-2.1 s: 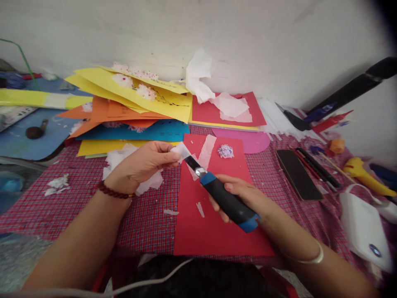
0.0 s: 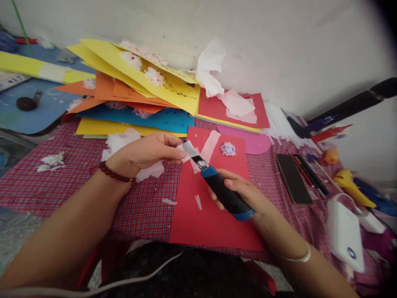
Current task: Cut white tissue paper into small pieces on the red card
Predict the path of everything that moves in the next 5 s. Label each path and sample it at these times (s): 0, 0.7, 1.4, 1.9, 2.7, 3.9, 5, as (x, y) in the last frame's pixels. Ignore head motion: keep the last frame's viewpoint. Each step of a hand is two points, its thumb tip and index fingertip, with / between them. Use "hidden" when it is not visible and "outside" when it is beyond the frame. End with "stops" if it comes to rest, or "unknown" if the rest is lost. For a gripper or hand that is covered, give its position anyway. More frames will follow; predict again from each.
blue and black utility knife: (218, 185) (217, 185) (221, 179) (197, 194) (214, 195) stops
small folded white tissue piece: (188, 151) (185, 151) (176, 153) (170, 140) hidden hidden hidden
white tissue strip: (195, 166) (195, 166) (195, 166) (195, 166) (205, 160) (222, 170) (226, 171)
left hand: (189, 158)/(182, 161) (191, 158)/(183, 164) (180, 159)/(170, 164) (179, 139)/(177, 139) (194, 155)/(190, 153) (217, 168)/(219, 155) (219, 174)/(223, 165)
right hand: (222, 181)/(208, 177) (221, 181)/(207, 180) (222, 179)/(210, 175) (204, 204)/(197, 192) (219, 176)/(212, 174) (219, 172)/(222, 176) (220, 174)/(225, 179)

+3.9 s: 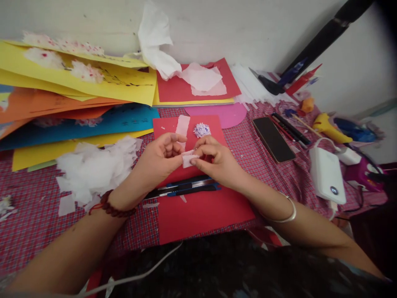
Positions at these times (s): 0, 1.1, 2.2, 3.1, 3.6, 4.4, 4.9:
blue and black utility knife: (184, 188) (184, 188) (184, 188) (188, 167) (191, 164) (191, 167) (192, 167)
white tissue strip: (189, 159) (196, 158) (189, 166) (117, 113) (125, 118) (118, 121) (120, 123)
left hand: (188, 157)/(187, 142) (192, 163)/(194, 152) (193, 166)/(188, 169) (137, 118)/(131, 120) (148, 126)/(141, 130) (143, 132)/(140, 132) (143, 133)/(139, 132)
right hand: (192, 160)/(196, 163) (196, 162)/(201, 165) (193, 163)/(195, 165) (196, 166)/(184, 162) (201, 160)/(186, 160) stops

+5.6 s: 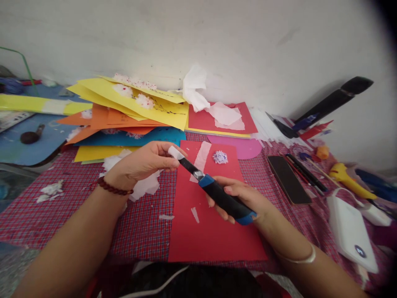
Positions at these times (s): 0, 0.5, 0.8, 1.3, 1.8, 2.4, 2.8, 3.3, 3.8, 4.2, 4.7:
white tissue strip: (176, 153) (183, 146) (183, 145) (181, 145) (179, 147) (179, 152) (178, 149) (178, 152) (184, 144) (184, 150) (191, 157)
left hand: (181, 165)/(182, 158) (191, 157)/(183, 155) (194, 162)/(191, 158) (181, 140)/(188, 159) (186, 149)/(185, 165) (187, 153)/(180, 169) (186, 154)/(181, 169) (184, 158)/(181, 176) (190, 152)/(184, 163) (185, 157)/(180, 169) (193, 164)/(190, 176)
right hand: (222, 189)/(204, 186) (227, 184)/(210, 182) (227, 181)/(211, 181) (228, 184)/(210, 182) (226, 186)/(207, 185) (224, 185)/(207, 188) (226, 183)/(208, 186) (225, 185)/(205, 186) (228, 181)/(210, 183) stops

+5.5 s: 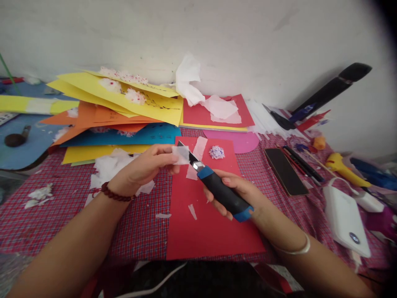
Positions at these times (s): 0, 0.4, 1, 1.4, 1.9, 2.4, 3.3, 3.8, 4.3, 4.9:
blue and black utility knife: (214, 184) (215, 179) (191, 205) (191, 201) stops
long white tissue strip: (198, 154) (198, 154) (198, 154) (199, 156) (204, 170) (216, 191) (239, 187) (233, 188) (207, 170) (205, 172)
left hand: (181, 159)/(178, 164) (179, 159)/(172, 165) (171, 153)/(171, 144) (193, 182)/(193, 185) (192, 168)/(190, 166) (217, 199)/(213, 182) (251, 206)/(240, 203) (228, 187)/(214, 169) (196, 161)/(195, 140) (198, 162)/(196, 147)
right hand: (223, 178)/(204, 180) (224, 175)/(207, 178) (206, 211)/(188, 202) (205, 195)/(196, 194) (209, 179)/(202, 158) (211, 184)/(200, 176) (205, 170)/(202, 160) (213, 168)/(210, 160) (205, 159)/(201, 153) (202, 165)/(197, 159)

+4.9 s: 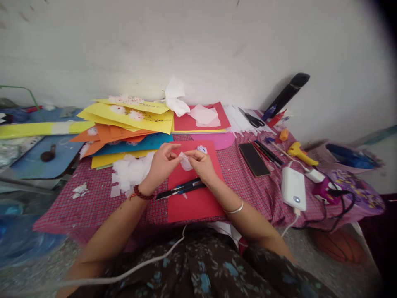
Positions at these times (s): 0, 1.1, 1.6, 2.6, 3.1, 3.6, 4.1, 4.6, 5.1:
blue and black utility knife: (182, 189) (182, 189) (182, 189) (182, 189) (182, 189) (182, 189) (182, 189) (180, 188) (199, 172)
long white tissue strip: (185, 161) (185, 161) (183, 159) (180, 159) (180, 160) (181, 159) (179, 166) (167, 150) (166, 148)
left hand: (183, 157)/(181, 148) (183, 158)/(182, 156) (175, 154)/(175, 157) (175, 157)/(172, 157) (181, 163)/(176, 157) (181, 163)/(181, 153) (183, 163)/(179, 164) (166, 150)/(162, 147) (166, 152)/(164, 140)
right hand: (186, 158)/(183, 155) (184, 158)/(183, 156) (191, 151)/(185, 152) (181, 161)/(185, 161) (184, 162)/(186, 157) (185, 155)/(189, 159) (183, 161)/(185, 164) (192, 190)/(187, 185) (199, 167)/(189, 169)

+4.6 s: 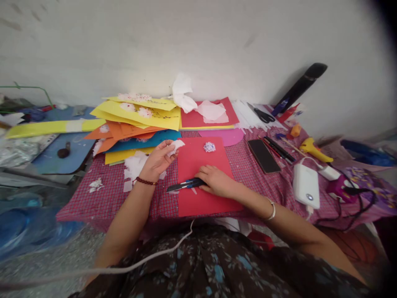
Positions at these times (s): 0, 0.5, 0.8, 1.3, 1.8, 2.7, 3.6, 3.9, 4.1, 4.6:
blue and black utility knife: (189, 184) (209, 167) (209, 170) (208, 170) (209, 171) (208, 167) (213, 163) (206, 164) stops
long white tissue strip: (177, 147) (176, 144) (179, 145) (181, 147) (187, 154) (188, 151) (181, 152) (181, 149) (181, 150) (189, 154)
left hand: (177, 147)/(172, 143) (177, 149)/(174, 137) (177, 150)/(176, 138) (181, 151)/(179, 140) (189, 157)/(187, 143) (186, 154)/(182, 149) (182, 152)/(179, 156) (180, 144)/(181, 146) (179, 143)/(182, 148) (191, 157)/(190, 155)
right hand: (202, 186)/(197, 181) (210, 163)/(199, 165) (211, 167)/(201, 170) (210, 167)/(200, 169) (208, 166)/(199, 169) (209, 165)/(199, 166) (212, 163)/(205, 162) (214, 170)/(206, 159) (213, 170)/(205, 162) (199, 152)/(197, 149)

